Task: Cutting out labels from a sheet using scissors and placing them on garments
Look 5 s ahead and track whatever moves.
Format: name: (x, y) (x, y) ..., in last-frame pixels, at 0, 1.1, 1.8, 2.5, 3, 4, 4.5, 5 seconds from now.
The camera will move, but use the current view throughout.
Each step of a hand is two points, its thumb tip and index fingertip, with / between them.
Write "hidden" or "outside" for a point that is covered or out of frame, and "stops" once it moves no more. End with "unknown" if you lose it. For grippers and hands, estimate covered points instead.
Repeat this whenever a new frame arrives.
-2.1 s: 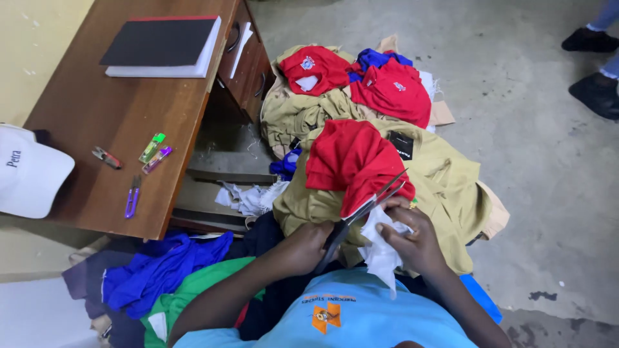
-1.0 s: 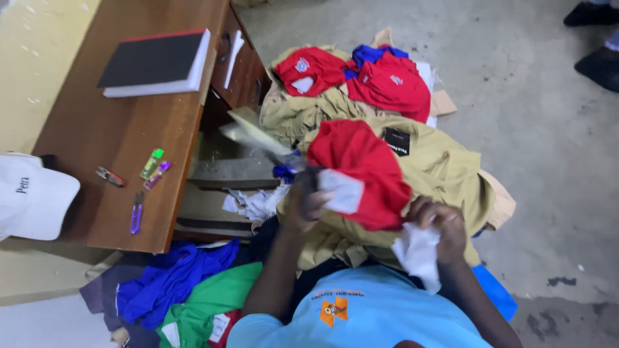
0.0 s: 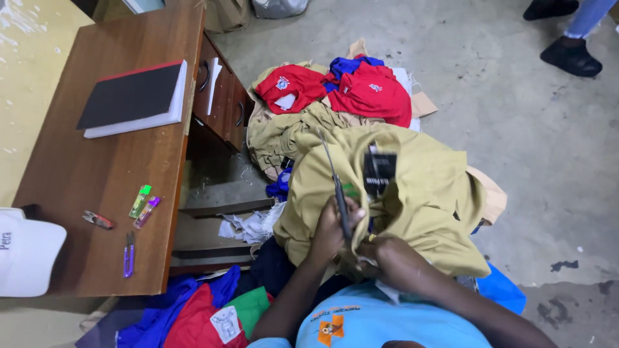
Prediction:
large black-handled scissors: (339, 189) (316, 207) (333, 190) (374, 140) (338, 140) (349, 169) (355, 180) (386, 191)
khaki polo shirt with green lettering: (392, 198) (381, 201) (383, 200) (373, 207) (397, 224) (383, 197) (378, 203) (375, 201)
white backing scraps: (385, 285) (397, 201) (429, 224) (462, 206) (467, 256) (418, 252) (410, 239) (439, 243)
white backing with round green logo: hidden hidden (396, 189) (416, 180) (411, 183) (408, 171) (412, 174) (428, 173)
left hand: (361, 213)/(350, 210) (352, 230)/(344, 209) (353, 193)/(336, 182) (383, 170)/(384, 167) (384, 184)/(377, 168) (364, 167)/(352, 147) (387, 213)/(385, 202) (414, 232)/(412, 211)
right hand: (357, 264)/(366, 262) (360, 178)/(379, 169) (422, 183)/(413, 168) (447, 174)/(444, 177) (458, 227)/(463, 204) (390, 206)/(391, 203) (409, 185)/(406, 195) (431, 201)/(436, 220)

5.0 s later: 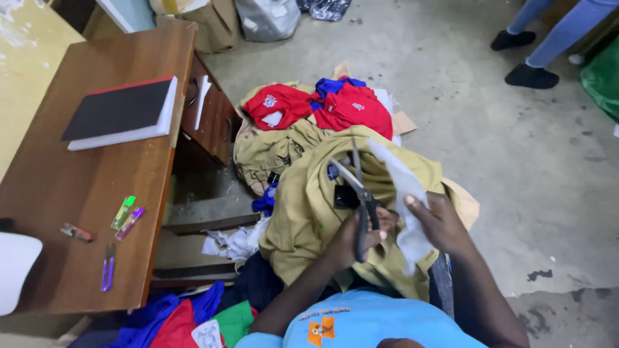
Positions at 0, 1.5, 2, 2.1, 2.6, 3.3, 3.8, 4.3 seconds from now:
large black-handled scissors: (364, 195) (362, 236) (361, 234) (361, 235) (342, 227) (332, 246) (336, 247) (345, 249)
khaki polo shirt with green lettering: (353, 203) (343, 201) (336, 201) (335, 202) (338, 197) (341, 193) stops
white backing scraps: (414, 244) (395, 247) (394, 256) (393, 259) (417, 250) (414, 258) (404, 266) (402, 271)
white backing with round green logo: (401, 179) (390, 185) (382, 184) (376, 186) (389, 199) (388, 205) (381, 214) (379, 215)
left hand: (389, 233)/(388, 214) (359, 271)/(353, 266) (361, 269)/(358, 267) (361, 269)/(358, 267) (326, 257)/(322, 247) (301, 273)/(304, 262) (307, 276)/(310, 267) (319, 276)/(321, 274)
right hand: (404, 204)/(410, 222) (388, 201)/(393, 215) (379, 219)/(392, 232) (375, 223)/(392, 235) (403, 209)/(399, 201) (391, 219)/(385, 204) (380, 240)/(380, 233) (374, 243)/(373, 243)

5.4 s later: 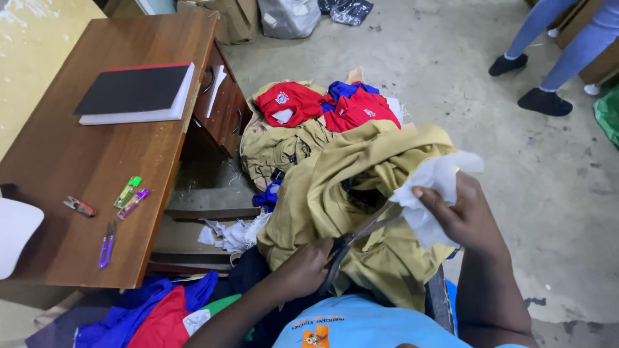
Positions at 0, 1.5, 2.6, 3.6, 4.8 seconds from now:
large black-handled scissors: (350, 238) (357, 238) (316, 223) (340, 244) (357, 241)
khaki polo shirt with green lettering: (353, 198) (361, 190) (363, 184) (351, 203) (352, 200)
white backing scraps: (427, 222) (404, 272) (378, 235) (425, 260) (409, 276)
white backing with round green logo: (432, 179) (364, 207) (343, 203) (420, 204) (401, 218)
left hand: (333, 266)/(333, 256) (331, 263)/(332, 251) (330, 255)/(330, 244) (327, 274)/(326, 261) (335, 264)/(333, 249)
right hand: (417, 191)/(427, 201) (390, 241)/(388, 239) (335, 222)/(344, 200) (406, 219)/(417, 230) (389, 240)/(385, 230)

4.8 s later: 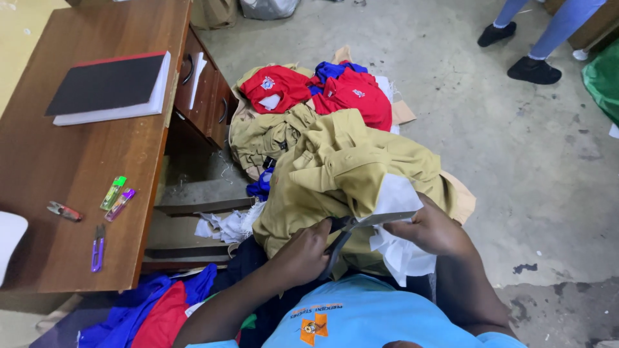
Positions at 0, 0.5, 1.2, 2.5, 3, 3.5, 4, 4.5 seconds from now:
large black-handled scissors: (351, 224) (345, 221) (333, 224) (321, 188) (335, 230) (339, 229) (350, 221) (346, 222)
khaki polo shirt with green lettering: (343, 184) (347, 177) (346, 177) (356, 185) (346, 181) (343, 184) (351, 180) (357, 174)
white backing scraps: (404, 256) (398, 250) (405, 245) (392, 213) (397, 219) (398, 220) (381, 228) (404, 224)
white backing with round green logo: (395, 198) (384, 195) (392, 197) (387, 184) (399, 179) (392, 189) (372, 199) (359, 205)
left hand: (330, 248)/(328, 234) (324, 251)/(319, 240) (300, 247)/(302, 236) (338, 211)/(331, 201) (324, 257)/(316, 252) (328, 249)/(317, 246) (327, 244)/(323, 242) (333, 244)/(323, 244)
right hand: (383, 221)/(379, 212) (379, 211)/(377, 205) (395, 194)/(391, 193) (385, 187)/(385, 187) (397, 180)/(400, 183) (389, 202)/(390, 179) (376, 215)/(378, 202) (362, 217)/(375, 221)

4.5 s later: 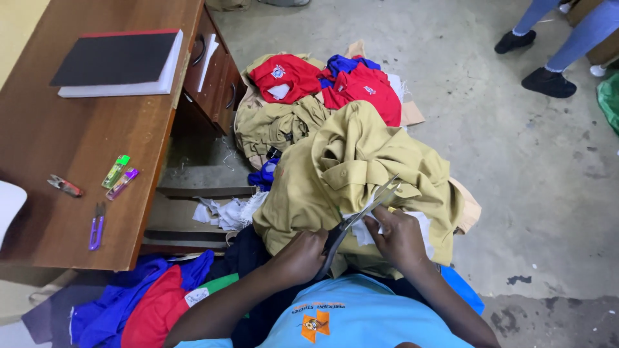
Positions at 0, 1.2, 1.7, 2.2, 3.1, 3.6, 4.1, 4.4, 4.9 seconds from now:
large black-handled scissors: (348, 223) (346, 232) (308, 198) (311, 196) (200, 179) (196, 183) (265, 167) (315, 146) (308, 154)
khaki polo shirt with green lettering: (360, 174) (362, 182) (362, 182) (362, 182) (362, 182) (362, 182) (340, 195) (344, 182) (353, 188)
white backing scraps: (406, 230) (374, 227) (332, 212) (346, 218) (217, 187) (217, 204) stops
white backing with round green logo: (363, 208) hidden hidden hidden (332, 157) (332, 157) (340, 159) (347, 160) (347, 160)
left hand: (333, 244)/(323, 244) (362, 266)/(364, 252) (340, 229)/(317, 226) (342, 230)/(333, 212) (211, 185)/(208, 188) (210, 182)/(189, 183) (283, 173)/(276, 167) (335, 171)/(318, 169) (332, 178)/(324, 175)
right hand: (365, 220)/(378, 225) (384, 207)/(387, 218) (332, 223)/(338, 222) (342, 209)/(354, 207) (326, 173)/(307, 177) (329, 192)/(323, 202) (364, 163)/(368, 141) (429, 133)/(423, 132) (380, 160)/(381, 170)

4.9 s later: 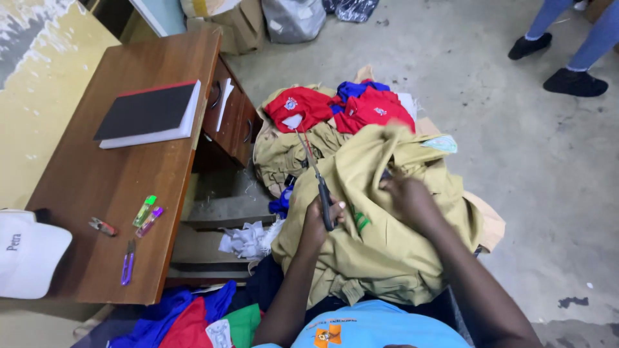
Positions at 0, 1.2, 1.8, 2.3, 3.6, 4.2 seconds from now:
large black-handled scissors: (319, 180) (311, 191) (303, 182) (353, 186) (322, 198) (298, 186)
khaki polo shirt with green lettering: (372, 208) (385, 214) (377, 231) (382, 231) (399, 256) (423, 232)
large white backing sheet with green lettering: hidden hidden (423, 146) (393, 121) (378, 171) (374, 170)
left hand: (345, 201)/(337, 198) (341, 216)/(345, 201) (319, 185)/(310, 179) (375, 202)/(366, 201) (347, 236)/(345, 225) (328, 208)/(329, 202)
right hand: (391, 180)/(394, 190) (375, 188)/(389, 205) (431, 169)/(431, 159) (406, 109)/(413, 101) (423, 224)/(426, 225) (369, 246)/(362, 229)

